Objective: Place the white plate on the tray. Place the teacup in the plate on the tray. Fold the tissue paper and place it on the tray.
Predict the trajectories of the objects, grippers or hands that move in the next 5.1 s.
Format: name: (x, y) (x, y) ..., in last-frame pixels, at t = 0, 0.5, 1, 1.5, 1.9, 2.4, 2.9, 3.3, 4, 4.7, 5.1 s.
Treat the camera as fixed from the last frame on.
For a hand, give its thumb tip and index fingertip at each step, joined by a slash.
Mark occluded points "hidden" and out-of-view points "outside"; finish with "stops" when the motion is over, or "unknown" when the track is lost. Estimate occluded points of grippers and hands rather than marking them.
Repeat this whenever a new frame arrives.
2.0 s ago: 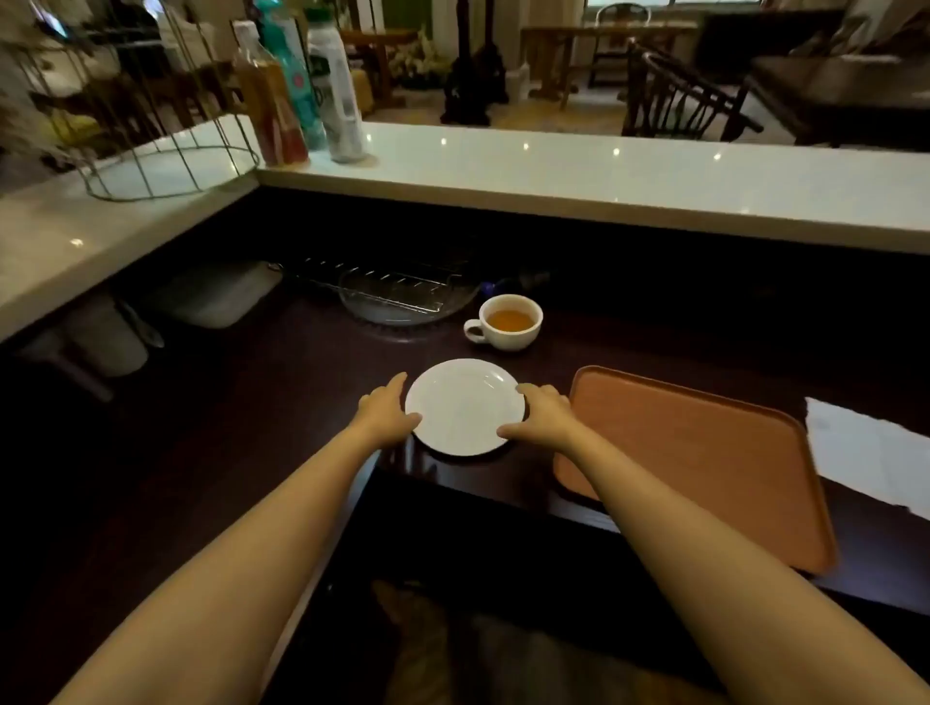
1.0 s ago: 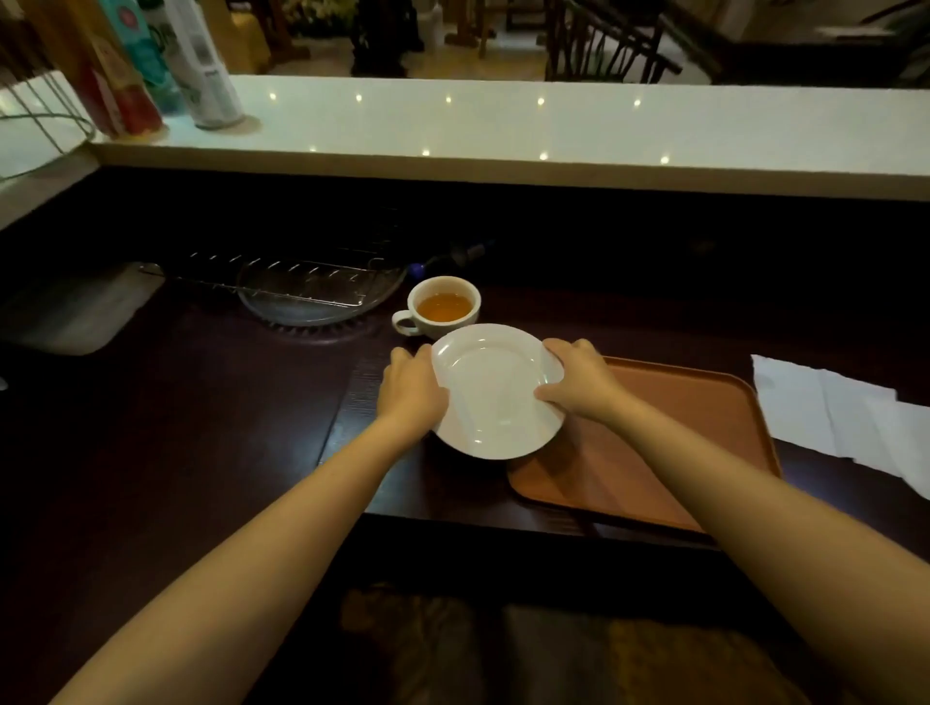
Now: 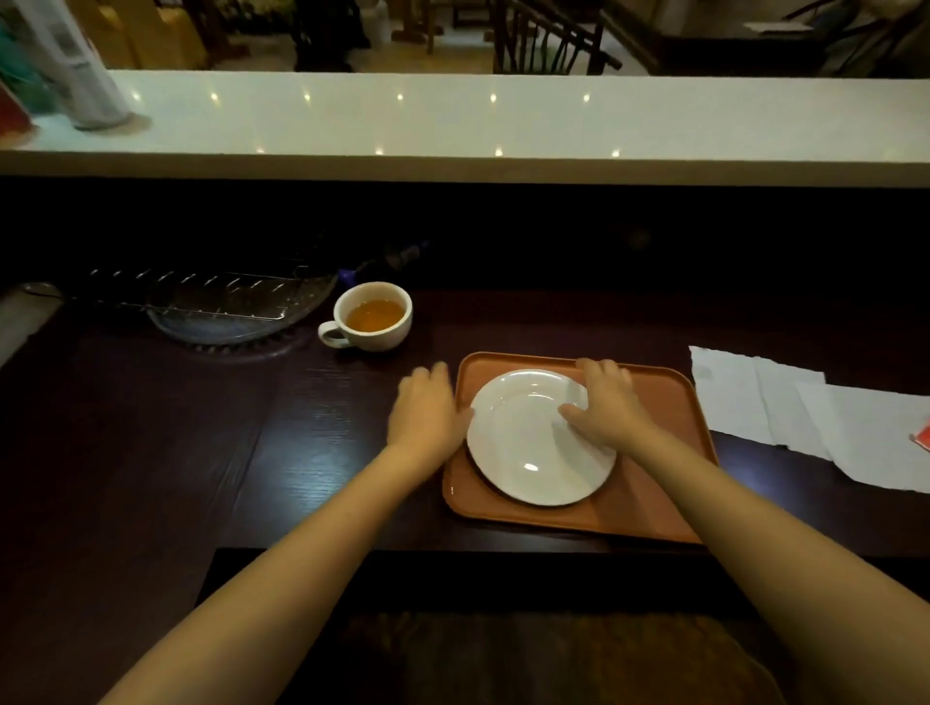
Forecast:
white teacup with tea: (373, 315) (373, 315) (386, 319) (489, 335) (540, 388) (540, 405) (531, 410) stops
red tea bag packet: (923, 438) (923, 438) (923, 438) (923, 438) (923, 438) (923, 438) (923, 438) (923, 438) outside outside outside
left hand: (468, 406)/(436, 362) (368, 355)/(329, 297) (387, 358)/(366, 307) (492, 379)/(463, 315) (551, 434)/(521, 368) (556, 458)/(525, 387) (667, 342)/(628, 298) (891, 381)/(857, 346) (921, 466)/(903, 426) (905, 467)/(886, 425) (886, 429)/(873, 395)
right hand: (559, 403)/(579, 358) (392, 357)/(427, 303) (388, 353)/(408, 301) (496, 375)/(518, 308) (548, 431)/(563, 363) (550, 451)/(565, 380) (716, 417)/(729, 370) outside outside outside outside

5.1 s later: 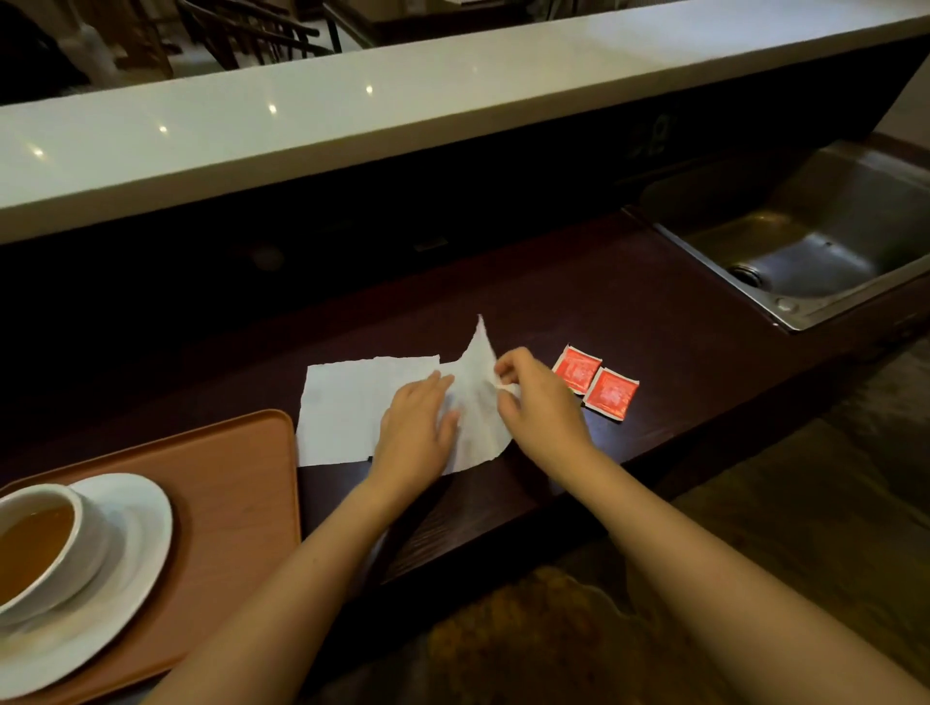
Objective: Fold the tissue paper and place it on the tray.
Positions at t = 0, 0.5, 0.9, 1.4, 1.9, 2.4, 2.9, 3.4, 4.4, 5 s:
white tissue paper: (468, 404) (425, 413) (422, 415) (392, 381) (278, 463) (230, 516) (246, 496) (239, 500) stops
white tissue paper: (359, 407) (359, 407) (359, 407) (359, 407) (359, 407) (359, 407) (359, 407) (359, 407) (339, 415) (338, 410)
left hand: (456, 403)/(450, 368) (442, 423)/(443, 386) (442, 417)/(447, 366) (380, 363)/(376, 361) (243, 455)/(242, 437) (193, 528)/(165, 501) (218, 541)/(189, 498) (341, 439)/(346, 393) (294, 386)/(300, 365) (382, 425)/(359, 408)
right hand: (504, 390)/(499, 370) (491, 415)/(507, 410) (470, 426)/(473, 425) (425, 372)/(426, 354) (296, 383)/(305, 403) (220, 439)/(237, 448) (256, 419)/(262, 405) (417, 404)/(449, 389) (345, 383)/(348, 352) (361, 373)/(376, 360)

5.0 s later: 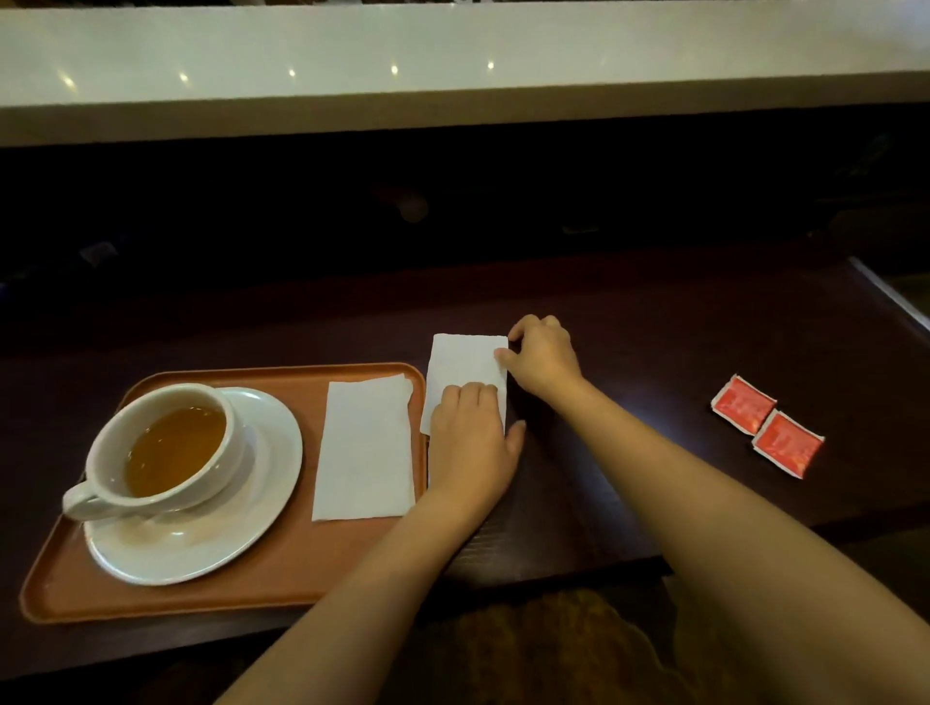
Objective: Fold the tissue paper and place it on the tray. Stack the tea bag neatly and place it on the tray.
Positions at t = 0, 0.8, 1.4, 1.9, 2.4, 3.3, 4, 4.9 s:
white tissue paper: (466, 381) (412, 368) (354, 436) (364, 438) stops
red tea bag packet: (743, 404) (743, 404) (743, 404) (743, 404) (743, 404) (743, 404) (730, 420) (582, 391)
red tea bag packet: (788, 443) (788, 443) (788, 443) (788, 443) (788, 443) (805, 408) (743, 416) (585, 400)
left hand: (522, 410)/(497, 385) (405, 380)/(404, 357) (330, 463)/(328, 422) (370, 443)/(382, 389) (698, 442)/(710, 385) (716, 427)/(751, 364) (752, 452)/(750, 405) (565, 378)/(567, 355)
right hand: (498, 348)/(512, 339) (450, 279)/(458, 291) (382, 373)/(385, 353) (445, 385)/(473, 354) (737, 440)/(778, 390) (796, 426)/(829, 392) (773, 413)/(755, 393) (610, 379)/(602, 376)

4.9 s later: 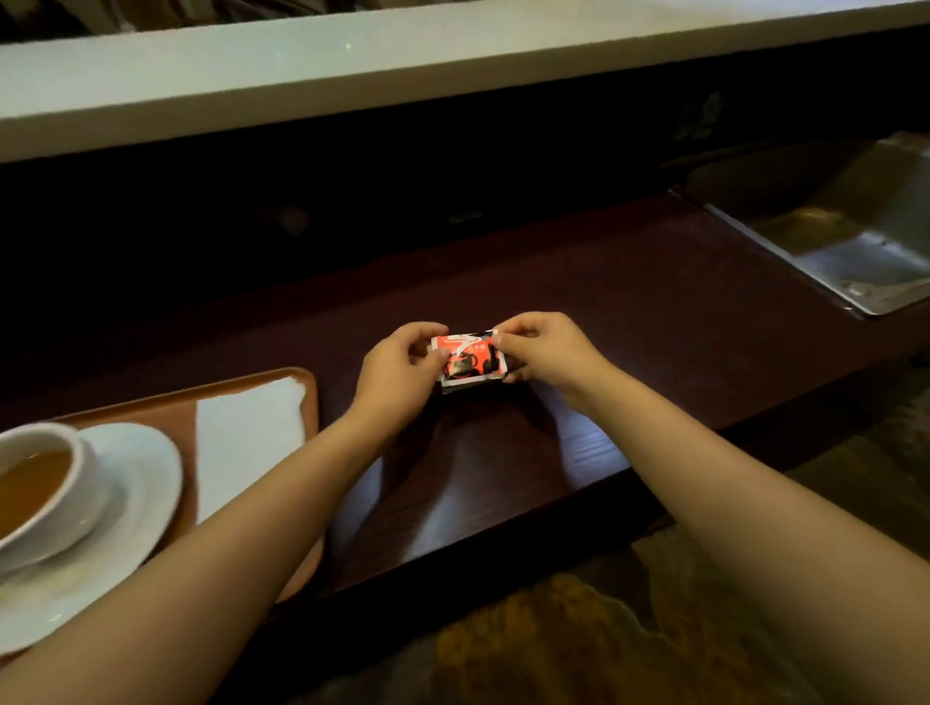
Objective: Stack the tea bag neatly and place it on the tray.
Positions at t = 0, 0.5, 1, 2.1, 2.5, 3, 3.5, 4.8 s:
white plate: (65, 535) (65, 535) (65, 535) (65, 535) (65, 535) (65, 535) (65, 535) (93, 525)
white teacup with tea: (35, 494) (35, 494) (35, 494) (35, 494) (35, 494) (35, 494) (35, 494) (91, 478)
red tea bag packet: (469, 358) (262, 483) (250, 558) (254, 565) (254, 565) (245, 565) (234, 565) (237, 568)
red tea bag packet: (472, 365) (261, 493) (248, 566) (257, 571) (257, 571) (247, 572) stops
left hand: (447, 346)/(447, 325) (248, 519)/(239, 431) (239, 591)/(230, 496) (184, 508)/(179, 437) (239, 478)/(248, 415) (185, 565)/(174, 492) (200, 570)/(178, 497) outside
right hand: (491, 339)/(487, 340) (288, 454)/(278, 448) (283, 519)/(278, 496) (272, 460)/(248, 431) (276, 473)/(272, 446) (258, 551)/(266, 484) (231, 576)/(250, 513) (113, 532)/(147, 479)

